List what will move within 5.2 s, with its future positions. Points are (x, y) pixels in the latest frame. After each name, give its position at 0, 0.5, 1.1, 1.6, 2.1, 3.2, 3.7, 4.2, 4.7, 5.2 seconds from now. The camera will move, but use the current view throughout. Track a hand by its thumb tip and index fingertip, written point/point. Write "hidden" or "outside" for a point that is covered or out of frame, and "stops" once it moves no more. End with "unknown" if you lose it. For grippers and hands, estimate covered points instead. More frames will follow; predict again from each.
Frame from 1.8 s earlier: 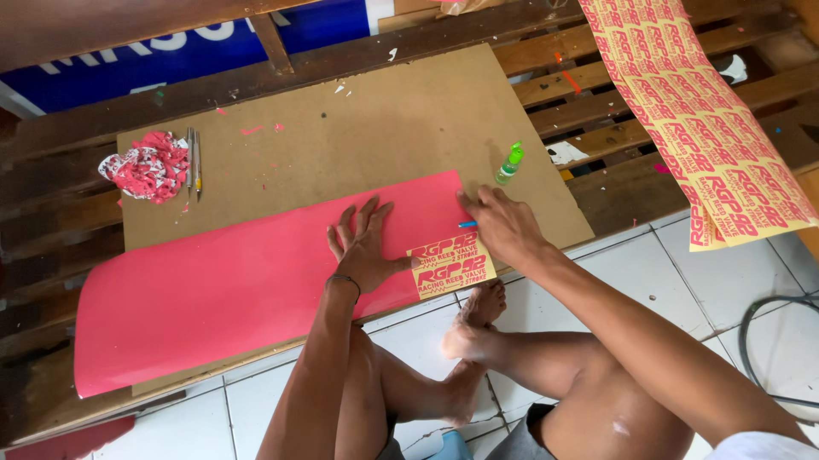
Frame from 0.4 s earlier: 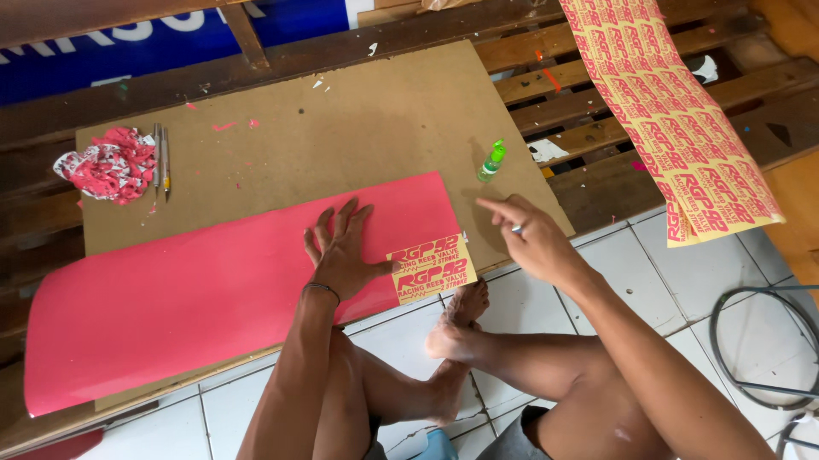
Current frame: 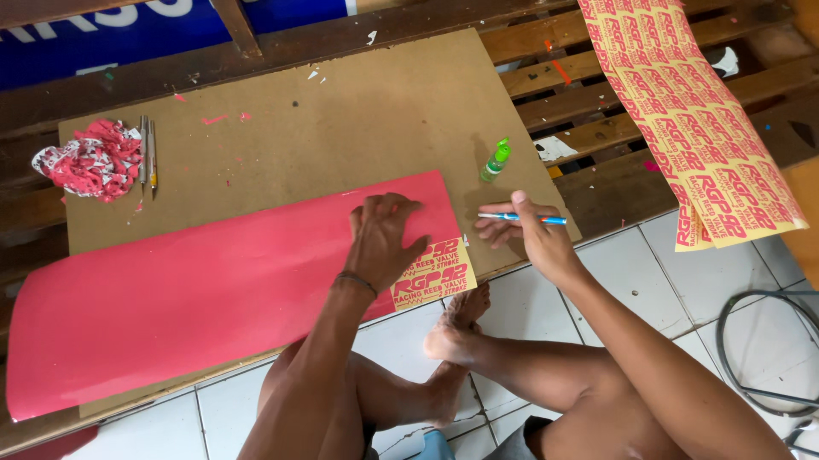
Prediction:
blue craft knife: (525, 218) (506, 214) (505, 210) (513, 209) (509, 209) (508, 218) (501, 227) stops
left hand: (424, 244)/(419, 211) (439, 235)/(443, 213) (439, 235)/(443, 212) (439, 234)/(442, 211) (443, 232)/(445, 212) (434, 230)/(438, 225) (436, 232)/(434, 229) (434, 233)/(433, 231) (441, 234)/(436, 224) (436, 233)/(437, 224)
right hand: (517, 195)/(481, 211) (473, 222)/(469, 213) (471, 217)/(467, 209) (476, 215)/(471, 210) (473, 215)/(469, 211) (475, 225)/(470, 218) (470, 230)/(465, 222) (473, 236)/(466, 228) stops

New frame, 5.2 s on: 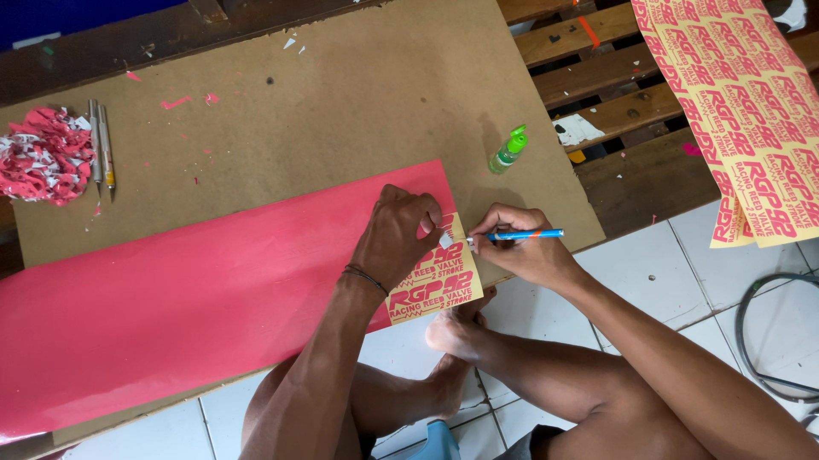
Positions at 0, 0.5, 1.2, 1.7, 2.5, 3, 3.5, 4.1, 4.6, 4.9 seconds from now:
left hand: (436, 235)/(437, 225) (432, 236)/(435, 228) (430, 233)/(433, 224) (427, 234)/(430, 225) (429, 236)/(427, 227) (431, 238)/(424, 232) stops

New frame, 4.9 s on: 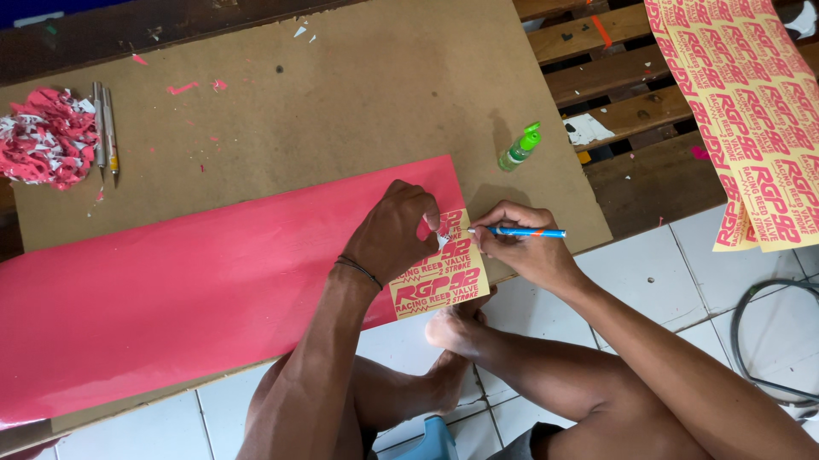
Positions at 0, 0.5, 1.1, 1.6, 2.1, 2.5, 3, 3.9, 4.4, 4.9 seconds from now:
blue craft knife: (517, 231) (515, 231) (523, 237) (496, 262) (491, 265) (493, 266) (509, 255) (510, 246) stops
left hand: (433, 236)/(432, 231) (437, 237)/(433, 228) (435, 234)/(433, 227) (434, 232)/(433, 226) (426, 224)/(429, 218) (426, 225)/(429, 219) (424, 229)/(432, 216) (423, 232)/(433, 218) (419, 233)/(432, 219) (416, 235)/(432, 218)
right hand: (482, 237)/(475, 227) (481, 238)/(475, 228) (483, 236)/(478, 232) (469, 245)/(453, 235) (465, 248)/(461, 237) (465, 249)/(463, 237) (477, 240)/(474, 226) (474, 242)/(476, 235) stops

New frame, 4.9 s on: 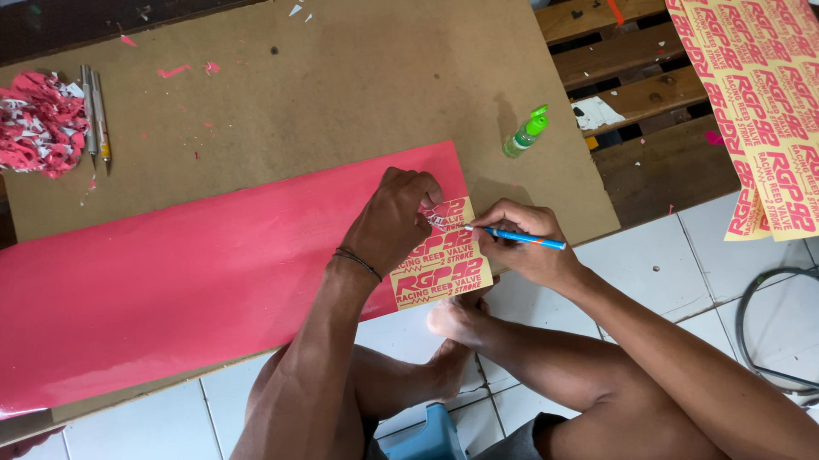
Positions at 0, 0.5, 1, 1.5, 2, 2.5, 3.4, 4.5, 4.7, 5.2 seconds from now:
blue craft knife: (513, 235) (506, 230) (504, 228) (504, 228) (507, 228) (508, 227) (507, 232) (499, 238) stops
left hand: (418, 223)/(434, 206) (421, 221)/(437, 206) (411, 220)/(423, 210) (417, 226)/(423, 224) (421, 229)/(421, 226) (411, 227)/(422, 214) (432, 236)/(412, 218) (421, 224)/(422, 208) (416, 226)/(423, 204) (414, 226)/(421, 205)
right hand: (479, 235)/(477, 225) (479, 227)/(475, 218) (475, 226)/(471, 217) (470, 229)/(466, 218) (472, 228)/(468, 217) (474, 229)/(469, 218) (473, 232)/(471, 225) (463, 241)/(458, 230) stops

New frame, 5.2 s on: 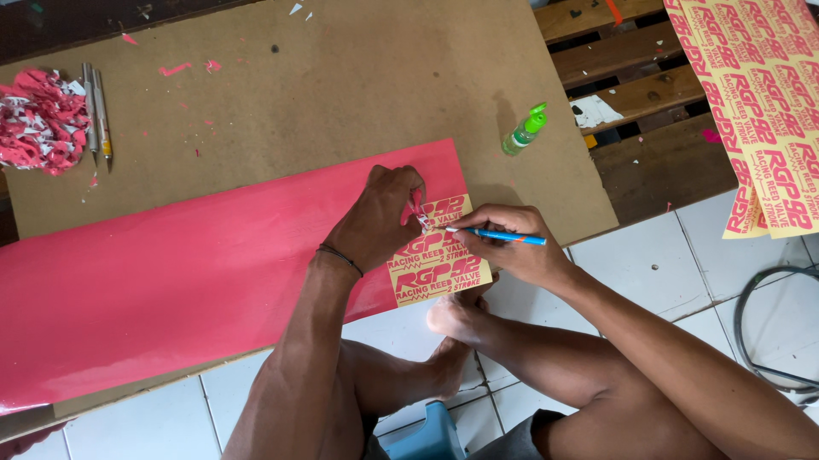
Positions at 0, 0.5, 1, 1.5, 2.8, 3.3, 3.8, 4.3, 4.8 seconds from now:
blue craft knife: (494, 235) (491, 233) (493, 234) (494, 231) (474, 235) stops
crumpled red and white vinyl scrap: (421, 217) (416, 213) (413, 211) (407, 211) (401, 216) (400, 218) (393, 212) (391, 210) (384, 210)
left hand: (413, 224)/(420, 204) (409, 225)/(419, 198) (402, 220)/(412, 194) (391, 214)/(405, 189) (388, 218)/(403, 197) (386, 215)/(398, 199) (391, 223)/(405, 214) (397, 225)/(410, 206) (395, 233)/(404, 207)
right hand: (457, 238)/(454, 226) (455, 235)/(448, 224) (459, 233)/(451, 223) (461, 225)/(452, 217) (446, 235)/(438, 229) (442, 232)/(434, 223) (445, 225)/(439, 215) stops

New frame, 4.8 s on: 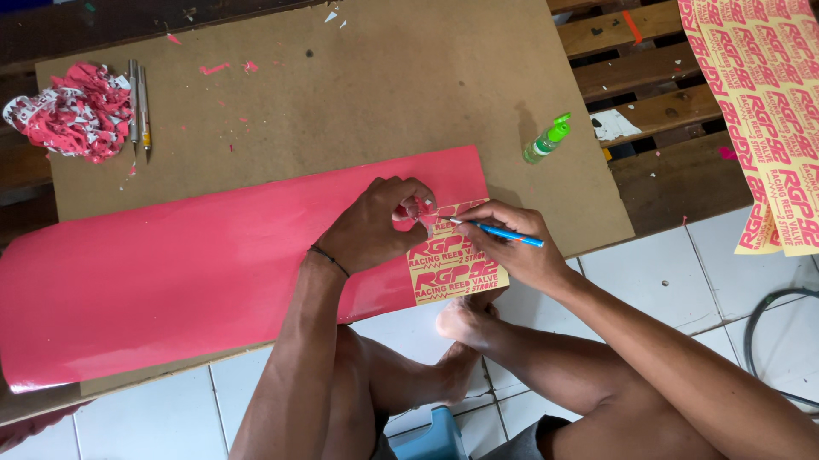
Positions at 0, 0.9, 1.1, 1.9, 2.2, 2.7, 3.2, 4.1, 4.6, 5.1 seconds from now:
blue craft knife: (495, 231) (491, 232) (491, 234) (485, 237) stops
crumpled red and white vinyl scrap: (409, 210) (404, 216) (401, 217) (398, 220) (394, 220) (389, 218) (386, 216) (380, 222) (375, 220) (373, 217)
left hand: (420, 232)/(429, 208) (429, 237)/(418, 216) (429, 236)/(418, 222) (425, 233)/(412, 230) (419, 232)/(401, 230) (410, 235)/(394, 226) (408, 230)/(396, 216) (399, 239)/(393, 224) (395, 234)/(390, 220) (384, 222)/(385, 220)
right hand: (465, 228)/(459, 216) (459, 233)/(454, 220) (462, 236)/(454, 225) (456, 239)/(444, 229) stops

